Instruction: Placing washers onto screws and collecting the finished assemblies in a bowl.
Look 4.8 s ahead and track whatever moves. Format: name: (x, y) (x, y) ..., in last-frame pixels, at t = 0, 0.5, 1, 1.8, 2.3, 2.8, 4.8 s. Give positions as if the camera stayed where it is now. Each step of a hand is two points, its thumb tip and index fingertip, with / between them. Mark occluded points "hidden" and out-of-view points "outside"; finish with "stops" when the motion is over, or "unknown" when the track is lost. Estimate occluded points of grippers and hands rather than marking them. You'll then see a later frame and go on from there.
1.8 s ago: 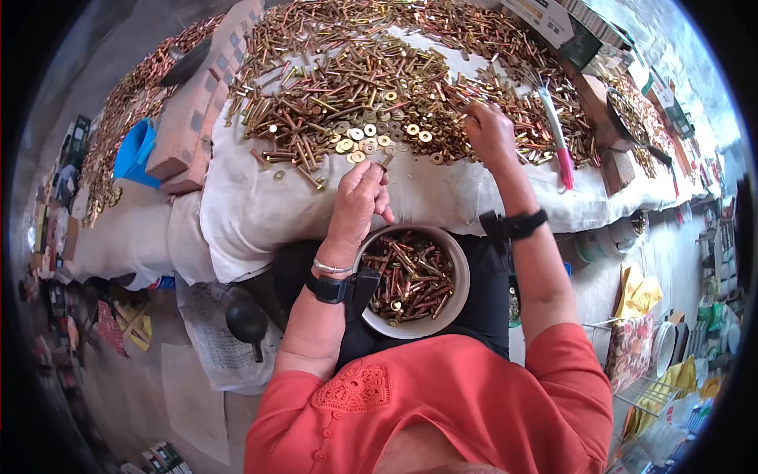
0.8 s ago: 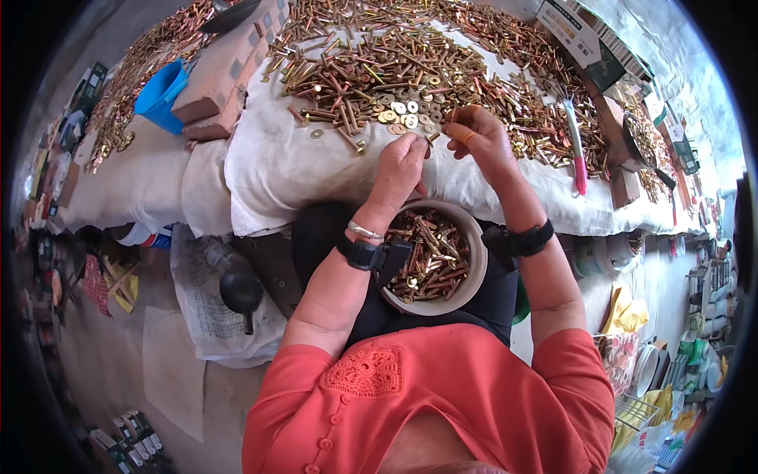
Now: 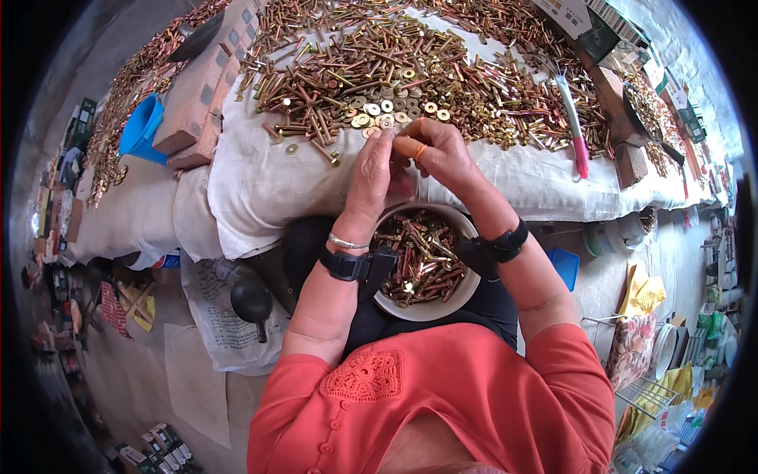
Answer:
brass-colored screw: (401, 138) (391, 136) (398, 134) (393, 135) (407, 137) (410, 137) (419, 151)
left hand: (385, 128)/(400, 143) (383, 129)/(395, 144) (392, 131)/(401, 149) (387, 129)/(399, 146) (401, 139)/(409, 153) (403, 137)/(410, 153) (415, 148)/(416, 169)
right hand: (400, 139)/(398, 144) (453, 130)/(451, 125) (446, 129)/(446, 120) (437, 136)/(443, 129) (430, 131)/(423, 117) (425, 130)/(416, 120) (425, 141)/(425, 146)

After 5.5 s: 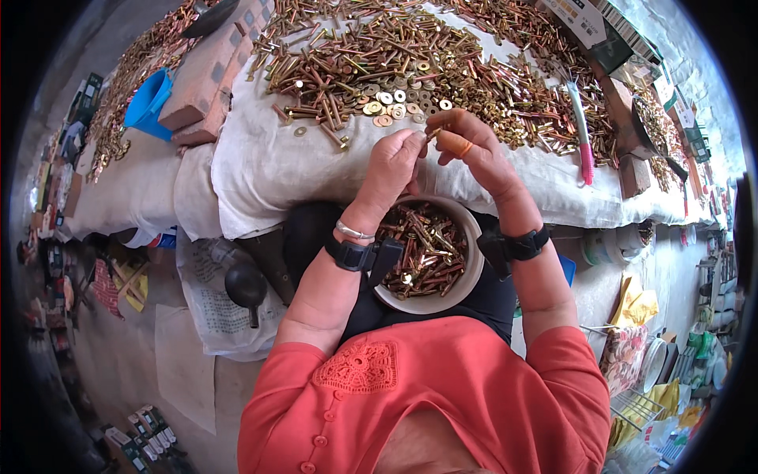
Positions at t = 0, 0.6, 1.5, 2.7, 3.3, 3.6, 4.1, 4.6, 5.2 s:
brass-colored screw: (333, 136) (333, 136) (333, 136) hidden (350, 108) (352, 113) (352, 114) (376, 120) (403, 128)
left hand: (423, 135)/(424, 158) (426, 140)/(427, 161) (384, 119)/(395, 136) (384, 133)/(381, 145) (346, 122)/(347, 112) (349, 112)/(365, 116) (345, 111)/(362, 119) (377, 116)/(386, 129) (398, 129)/(405, 140)
right hand: (442, 130)/(434, 132) (436, 140)/(436, 148) (394, 142)/(396, 113) (456, 128)/(446, 124) (434, 124)/(427, 122) (394, 125)/(389, 112) (396, 121)/(393, 113) (422, 113)/(418, 111) (410, 132)/(408, 130)

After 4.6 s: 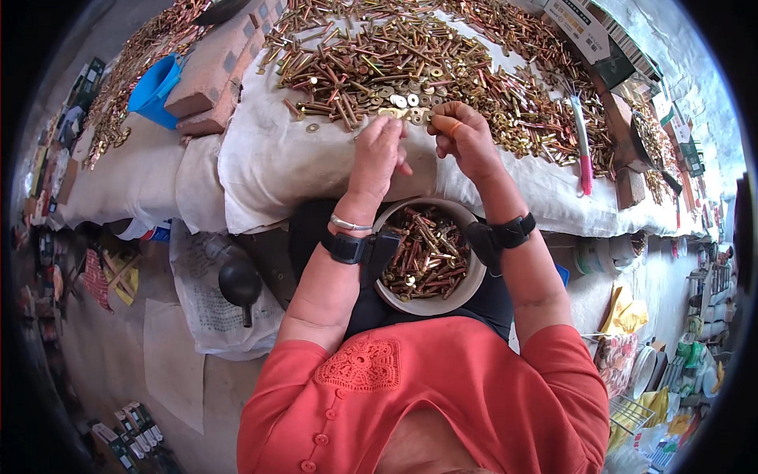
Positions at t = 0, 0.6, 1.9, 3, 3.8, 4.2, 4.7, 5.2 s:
brass-colored screw: (394, 120) (419, 130) (439, 136) (436, 135) (446, 146) (448, 146) (436, 137) (424, 129)
left hand: (395, 117)/(401, 130) (414, 131)/(419, 143) (431, 139)/(435, 156) (429, 133)/(433, 150) (441, 145)/(440, 164) (442, 143)/(442, 162) (441, 140)/(448, 156) (417, 123)/(422, 146)
right hand: (437, 118)/(433, 115) (425, 135)/(422, 133) (457, 120)/(457, 106) (487, 142)/(487, 139) (456, 138)/(455, 137) (454, 137)/(449, 141) (444, 123)/(422, 130) (441, 126)/(440, 110)

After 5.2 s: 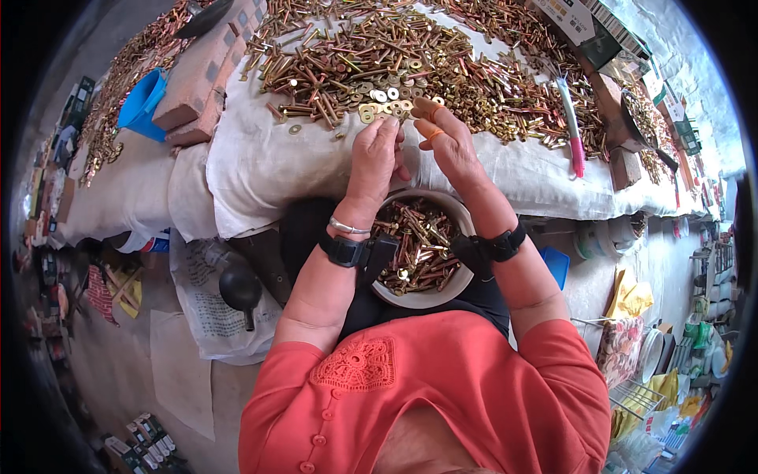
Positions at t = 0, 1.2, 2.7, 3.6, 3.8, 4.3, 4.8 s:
left hand: (394, 117)/(402, 139) (338, 120)/(316, 122) (397, 123)/(404, 140) (396, 126)/(401, 142) (407, 128)/(409, 143) (399, 127)/(402, 144) (401, 126)/(406, 140)
right hand: (420, 118)/(419, 101) (432, 124)/(424, 124) (415, 113)/(408, 104) (407, 116)/(403, 114) (425, 119)/(418, 112) (410, 116)/(406, 122) (530, 124)/(531, 119)

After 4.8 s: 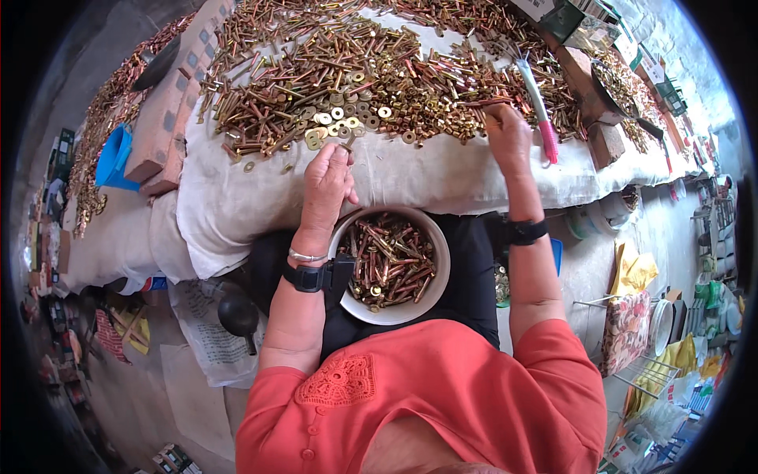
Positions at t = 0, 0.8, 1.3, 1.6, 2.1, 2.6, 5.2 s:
brass-colored screw: (349, 142) (353, 144) (369, 149) (364, 145) (359, 145) stops
copper-colored metal sleeve: hidden hidden (411, 114) (379, 127) hidden hidden hidden
left hand: (344, 148)/(353, 160) (345, 152)/(356, 164) (363, 156)/(371, 168) (357, 154)/(365, 167) (329, 147)/(349, 158) (345, 145)/(356, 160) (343, 146)/(356, 164)
right hand: (487, 114)/(488, 108) (500, 124)/(495, 115) (416, 110)/(413, 99) (383, 122)/(384, 112) (351, 154)/(355, 156) (417, 140)/(422, 131) (367, 142)/(356, 127)

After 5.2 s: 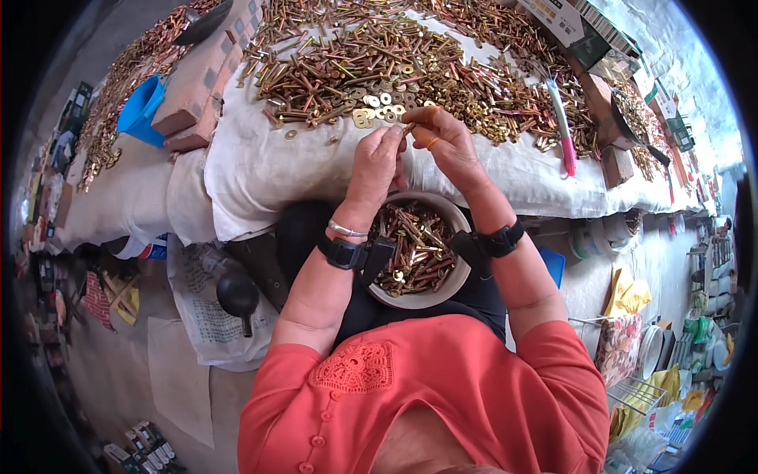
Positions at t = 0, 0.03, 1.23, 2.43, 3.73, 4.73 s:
brass-colored screw: hidden hidden (310, 103) (366, 110) (408, 129) (417, 132)
left hand: (397, 127)/(404, 146) (397, 127)/(404, 147) (332, 111)/(330, 111) (362, 115)/(374, 123) (401, 132)/(406, 143) (406, 136)/(409, 152)
right hand: (418, 129)/(408, 113) (417, 129)/(407, 116) (432, 131)/(424, 131) (397, 118)/(400, 110) (521, 125)/(530, 125) (439, 120)/(435, 103)

